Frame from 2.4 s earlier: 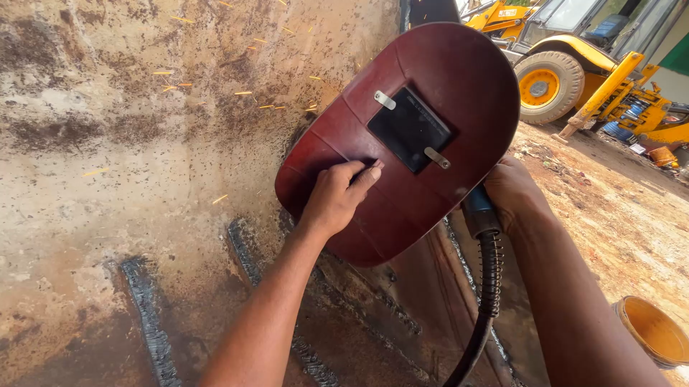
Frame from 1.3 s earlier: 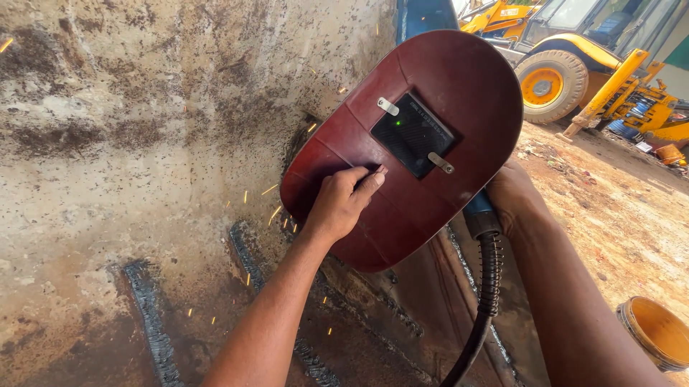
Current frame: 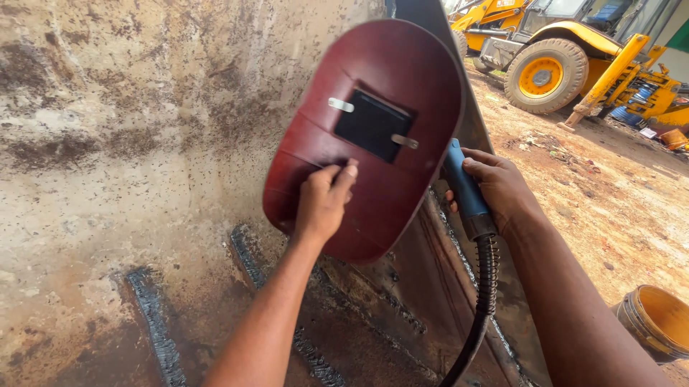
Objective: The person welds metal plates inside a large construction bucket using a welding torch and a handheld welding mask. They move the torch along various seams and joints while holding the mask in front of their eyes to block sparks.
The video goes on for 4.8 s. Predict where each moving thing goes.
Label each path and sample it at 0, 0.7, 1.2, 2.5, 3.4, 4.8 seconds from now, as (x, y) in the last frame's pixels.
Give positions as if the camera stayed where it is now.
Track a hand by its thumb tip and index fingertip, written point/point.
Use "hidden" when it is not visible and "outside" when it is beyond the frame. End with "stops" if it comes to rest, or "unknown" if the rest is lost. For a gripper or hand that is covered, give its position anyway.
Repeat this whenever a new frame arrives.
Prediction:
dark red handheld welding mask: (363, 143) (381, 149) (291, 126) (242, 104) (371, 128) (398, 154)
blue-handled welding torch with cable: (463, 185) (468, 192) (460, 172) (365, 155) hidden hidden
left hand: (354, 164)/(359, 172) (369, 171)/(367, 188) (292, 150)/(301, 169) (252, 122)/(258, 148) (369, 135)/(361, 167) (393, 159)/(366, 196)
right hand: (468, 162)/(458, 151) (466, 160)/(452, 154) (471, 152)/(463, 132) (383, 136)/(365, 139) unknown

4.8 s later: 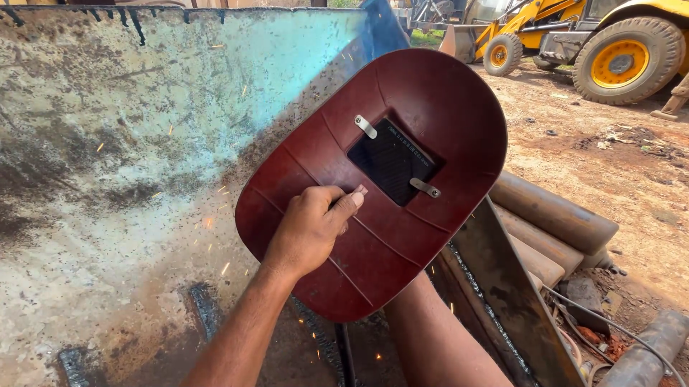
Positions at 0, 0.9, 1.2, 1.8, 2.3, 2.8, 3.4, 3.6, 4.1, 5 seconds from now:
dark red handheld welding mask: (370, 184) (372, 185) (372, 185) (372, 187) (273, 145) (233, 167) (272, 191) (266, 191) (379, 182) (396, 197)
blue-handled welding torch with cable: hidden hidden hidden hidden (353, 230) (405, 245) (456, 251) (447, 241) (452, 262) hidden
left hand: (362, 190)/(346, 225) (363, 192)/(347, 227) (362, 192)/(348, 228) (362, 194)/(350, 229) (279, 165)/(287, 193) (238, 189)/(258, 209) (277, 204)/(289, 226) (268, 202)/(281, 223) (367, 210)/(370, 223) (382, 220)/(380, 243)

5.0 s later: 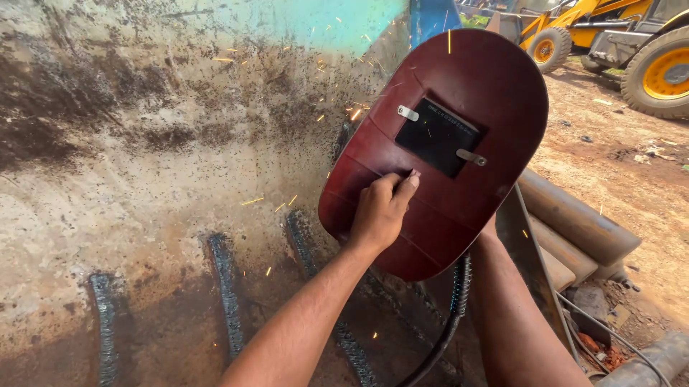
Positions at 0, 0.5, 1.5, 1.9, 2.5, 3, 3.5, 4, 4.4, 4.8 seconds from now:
dark red handheld welding mask: (433, 156) (418, 154) (322, 149) (378, 158) (403, 172) (403, 173) stops
blue-handled welding torch with cable: hidden hidden (459, 225) (455, 238) (464, 266) (463, 267) (464, 264) stops
left hand: (416, 175)/(408, 199) (404, 173)/(404, 197) (323, 160)/(333, 182) (368, 179)/(377, 195) (389, 190)/(393, 210) stops
right hand: (457, 186)/(454, 183) (463, 191)/(460, 189) (457, 190)/(454, 186) (455, 189)/(450, 185) (459, 199)/(462, 196) (457, 200)/(452, 204) (461, 200)/(453, 207) stops

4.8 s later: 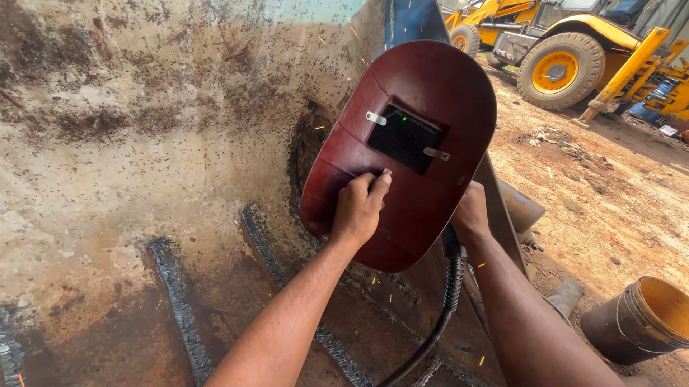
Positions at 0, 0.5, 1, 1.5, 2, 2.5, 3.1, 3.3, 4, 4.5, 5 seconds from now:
dark red handheld welding mask: (397, 156) (398, 158) (400, 161) (402, 163) (402, 164) (402, 163) (404, 164) (370, 143) (288, 124) (302, 129) (373, 146)
blue-handled welding torch with cable: (451, 238) (452, 239) (454, 241) (454, 243) (456, 245) (455, 246) (457, 247) (462, 221) (466, 229) (455, 230) (450, 232)
left hand: (388, 173)/(387, 197) (388, 175)/(385, 199) (391, 177)/(385, 201) (391, 179)/(385, 203) (393, 179)/(385, 203) (392, 177)/(386, 202) (392, 179)/(386, 203) (364, 159)/(364, 179) (292, 141)/(296, 164) (303, 146)/(311, 168) (363, 165)/(363, 187)
right hand: (445, 184)/(436, 192) (448, 183)/(437, 191) (447, 185)/(439, 194) (449, 187)/(441, 198) (448, 189)/(441, 200) (448, 192)/(439, 198) (451, 191)/(442, 197) (462, 185)/(455, 183) (478, 187)/(451, 208) (459, 188)/(442, 215) (454, 189)/(439, 215)

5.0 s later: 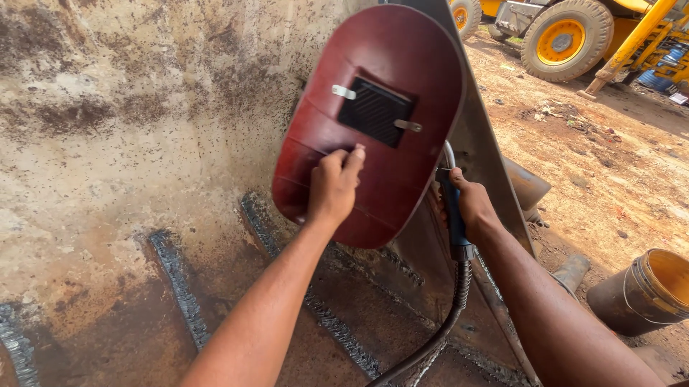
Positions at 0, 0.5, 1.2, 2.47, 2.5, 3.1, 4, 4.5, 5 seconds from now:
dark red handheld welding mask: (369, 128) (413, 140) (336, 137) (191, 270) (190, 271) (257, 348) (224, 334) (174, 325) (158, 300)
blue-handled welding torch with cable: (453, 211) (459, 235) (456, 214) (380, 210) (377, 211) (359, 227) (348, 218) (352, 191) (357, 188)
left hand: (360, 148)/(362, 170) (397, 161)/(390, 183) (336, 147)/(337, 164) (205, 264)/(190, 264) (203, 266)/(188, 265) (259, 343)/(250, 348) (243, 330)/(221, 340) (175, 320)/(157, 318) (169, 315)/(156, 315)
right hand: (456, 167)/(441, 195) (449, 179)/(445, 189) (458, 169)/(444, 197) (358, 189)/(372, 211) (354, 193)/(369, 214) (336, 213)/(349, 230) (328, 207)/(336, 215) (334, 190)/(335, 185) (340, 192)/(359, 175)

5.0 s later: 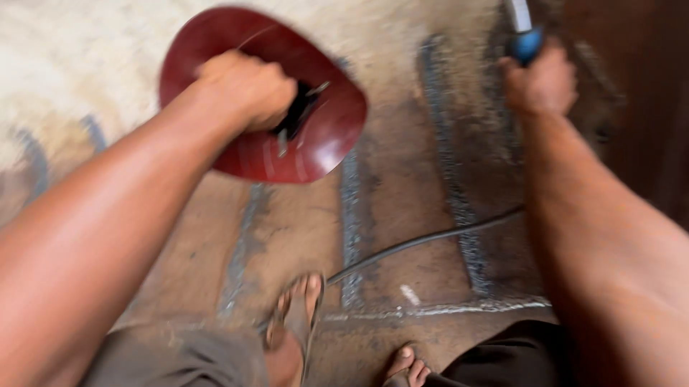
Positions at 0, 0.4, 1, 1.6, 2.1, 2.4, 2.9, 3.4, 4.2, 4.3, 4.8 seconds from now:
dark red handheld welding mask: (264, 97) (309, 93) (299, 112) (377, 122) (430, 69) (413, 8) outside outside outside outside outside
blue-handled welding torch with cable: (532, 67) (576, 73) (632, 209) outside outside outside outside (671, 172) (650, 195) (652, 194) (662, 193)
left hand: (267, 112)/(263, 110) (309, 100)/(311, 96) (307, 99)/(308, 103) (378, 105)/(381, 110) (439, 61)/(428, 79) (421, 10)/(411, 39) outside (554, 17)/(563, 23) (576, 29)/(581, 43) (577, 32)/(578, 47) (570, 28)/(573, 40)
right hand: (503, 65)/(545, 47) (544, 65)/(564, 55) (597, 157)/(600, 179) outside outside outside outside outside outside outside outside

